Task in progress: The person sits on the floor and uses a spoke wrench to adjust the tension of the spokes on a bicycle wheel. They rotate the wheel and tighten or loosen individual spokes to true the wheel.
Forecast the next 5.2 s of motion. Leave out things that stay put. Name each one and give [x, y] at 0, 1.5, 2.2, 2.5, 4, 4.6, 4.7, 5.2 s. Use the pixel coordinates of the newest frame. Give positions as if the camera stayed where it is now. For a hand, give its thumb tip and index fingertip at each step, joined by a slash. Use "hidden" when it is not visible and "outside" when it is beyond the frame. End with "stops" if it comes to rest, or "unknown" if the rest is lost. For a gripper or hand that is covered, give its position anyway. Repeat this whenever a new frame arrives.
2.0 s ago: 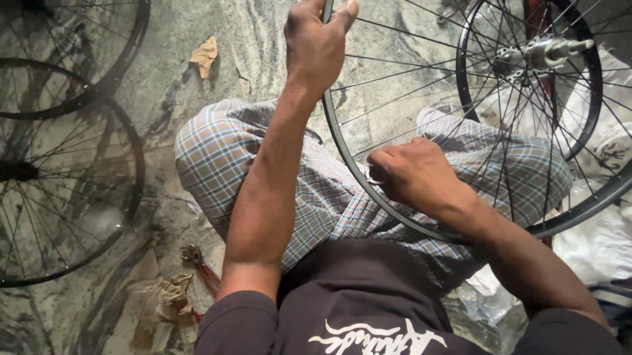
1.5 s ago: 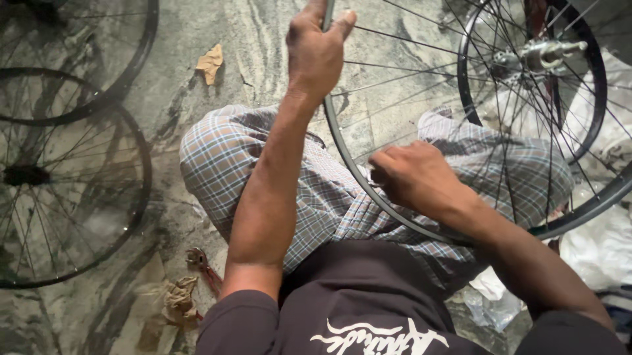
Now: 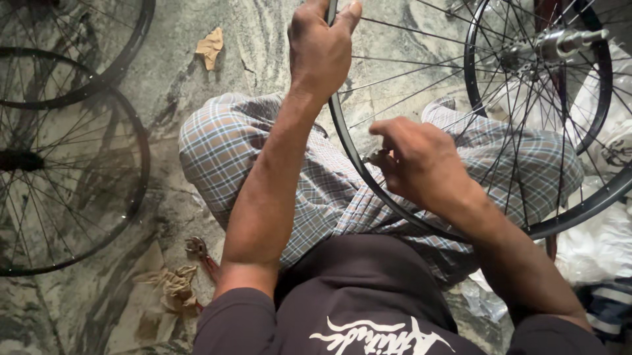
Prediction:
black bicycle wheel with silver hub: [535, 49] [540, 61] [537, 62] [532, 61] [537, 55] [546, 66] [549, 65] [552, 66]
small round metal spoke wrench: [376, 159] [377, 161] [372, 155] [383, 159] [389, 150] [392, 166] [380, 161] [392, 117]
left hand: [357, 3]/[350, 11] [364, 8]/outside [369, 4]/outside [370, 10]/outside [376, 4]/[367, 4] [378, 17]/outside [380, 16]/outside [375, 20]/outside
right hand: [382, 159]/[376, 135] [382, 166]/[373, 150] [381, 149]/[380, 140] [394, 173]/[400, 164] [390, 152]/[398, 146] [386, 167]/[385, 147] [391, 159]/[385, 149] [392, 137]/[395, 129]

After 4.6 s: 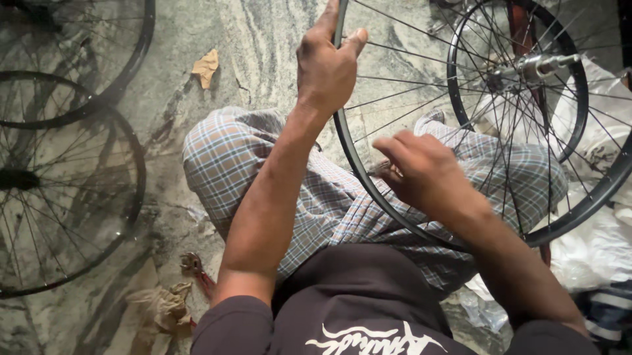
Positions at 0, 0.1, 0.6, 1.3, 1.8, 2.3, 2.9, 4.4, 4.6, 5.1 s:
black bicycle wheel with silver hub: [517, 72] [520, 72] [523, 72] [509, 101] [509, 98] [505, 100] [500, 101] [496, 97] [495, 98] [501, 95]
small round metal spoke wrench: [381, 171] [370, 167] [378, 124] [350, 183] [342, 174] [347, 180] [352, 181] [348, 188] [352, 185] [343, 164]
left hand: [361, 33]/outside [363, 33]/outside [358, 37]/outside [347, 25]/[346, 8] [346, 17]/[332, 44] unknown
right hand: [376, 172]/[374, 153] [381, 164]/[374, 155] [380, 143]/[382, 135] [356, 182]/[350, 163] [358, 174]/[348, 164] [358, 197]/[348, 175] [371, 179]/[357, 167] [363, 193]/[355, 178] [363, 202]/[369, 188] [356, 169]/[350, 157]

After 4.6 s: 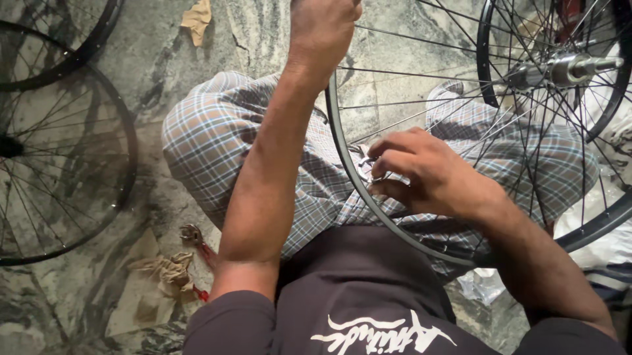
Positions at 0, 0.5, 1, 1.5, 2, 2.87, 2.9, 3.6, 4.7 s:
black bicycle wheel with silver hub: [546, 74] [553, 71] [548, 81] [545, 90] [544, 94] [548, 92] stops
small round metal spoke wrench: [367, 168] [360, 145] [367, 154] [376, 162] [385, 167] [377, 165] [378, 169] [377, 167] [384, 164]
left hand: [365, 2]/[355, 13] outside/[361, 8] outside/[364, 15] outside outside/[376, 0] outside/[372, 13] outside/[370, 15] outside outside/[378, 15]
right hand: [379, 187]/[387, 173] [375, 152]/[369, 138] [369, 168]/[364, 145] [389, 177]/[392, 162] [381, 169]/[380, 151] [378, 191]/[367, 157] [377, 186]/[371, 156] [387, 194]/[392, 183] [378, 174]/[392, 164]

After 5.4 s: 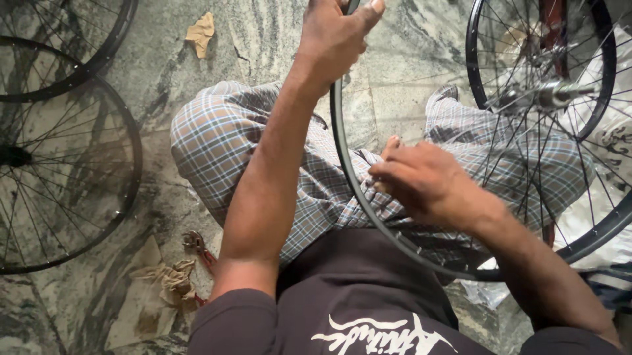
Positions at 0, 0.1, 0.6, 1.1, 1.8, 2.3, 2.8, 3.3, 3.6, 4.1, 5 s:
black bicycle wheel with silver hub: [531, 98] [523, 103] [550, 70] [549, 65] [556, 69] [547, 63] stops
small round metal spoke wrench: [376, 181] [367, 194] [388, 174] [372, 163] [370, 160] [368, 160] [371, 166] [375, 164] [369, 166] [369, 167] [372, 158]
left hand: [375, 5]/[357, 30] outside/[366, 18] outside/[361, 15] outside/[364, 12] outside/[358, 17] outside/[346, 25] outside/[351, 25] [360, 4]/outside [359, 0]/[350, 12] [363, 1]/[354, 11] outside/[352, 18]
right hand: [380, 190]/[374, 174] [377, 201]/[369, 185] [399, 189]/[392, 174] [385, 180]/[382, 166] [378, 184]/[374, 167] [380, 166]/[376, 146] [387, 179]/[377, 162] [374, 180]/[373, 163] [380, 181]/[368, 161] [377, 178]/[366, 160] [370, 166]/[383, 158]

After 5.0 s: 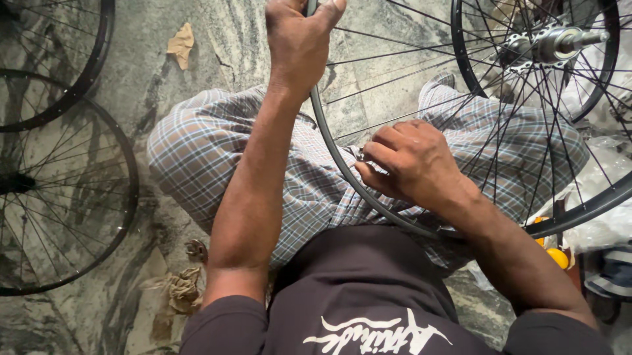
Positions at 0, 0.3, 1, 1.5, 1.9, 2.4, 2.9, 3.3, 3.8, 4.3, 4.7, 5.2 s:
black bicycle wheel with silver hub: [537, 48] [535, 47] [532, 46] [534, 47] [538, 45] [542, 46] [531, 65] [531, 50] [528, 50] [529, 52] [528, 59] [534, 53]
small round metal spoke wrench: [362, 157] [361, 155] [366, 167] [372, 163] [367, 164] [376, 129] [367, 173] [377, 179] [379, 174] [380, 177] [384, 173] [374, 172]
left hand: outside/[330, 17] outside/[330, 22] [341, 0]/outside outside outside [344, 2]/outside outside [339, 1]/outside outside/[329, 8] outside/[335, 14] outside/[341, 3] outside/[339, 15]
right hand: [361, 165]/[374, 156] [361, 160]/[371, 153] [375, 182]/[368, 162] [385, 184]/[383, 172] [373, 177]/[359, 157] [383, 141]/[379, 134] [377, 198]/[360, 182] [379, 181]/[375, 166] [389, 179]/[371, 152] [377, 181]/[369, 156] [376, 174]/[371, 158] [388, 173]/[378, 158]

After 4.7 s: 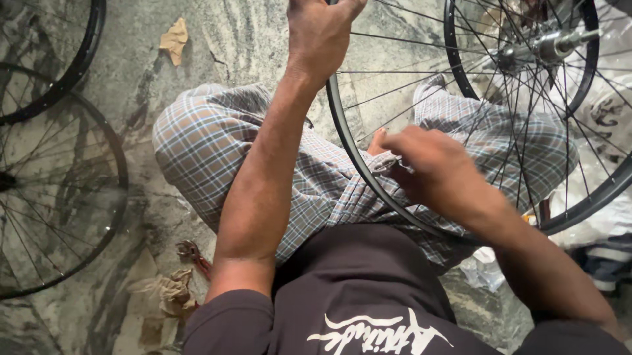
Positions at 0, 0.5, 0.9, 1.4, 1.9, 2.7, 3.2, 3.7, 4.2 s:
black bicycle wheel with silver hub: [528, 53] [533, 49] [532, 57] [533, 55] [531, 48] [529, 44] [529, 45] [539, 46] [546, 52]
small round metal spoke wrench: [391, 163] [377, 164] [382, 168] [377, 165] [403, 146] [388, 157] [388, 158] [386, 158] [386, 123]
left hand: outside outside/[345, 8] outside/[347, 12] outside/[345, 14] outside/[345, 6] outside/[346, 6] outside/[344, 6] outside outside
right hand: [382, 163]/[378, 148] [391, 166]/[382, 150] [387, 169]/[379, 143] [395, 160]/[380, 140] [403, 164]/[407, 154] [384, 170]/[394, 153] [383, 169]/[391, 153] [395, 166]/[387, 153] [393, 137]/[389, 127]

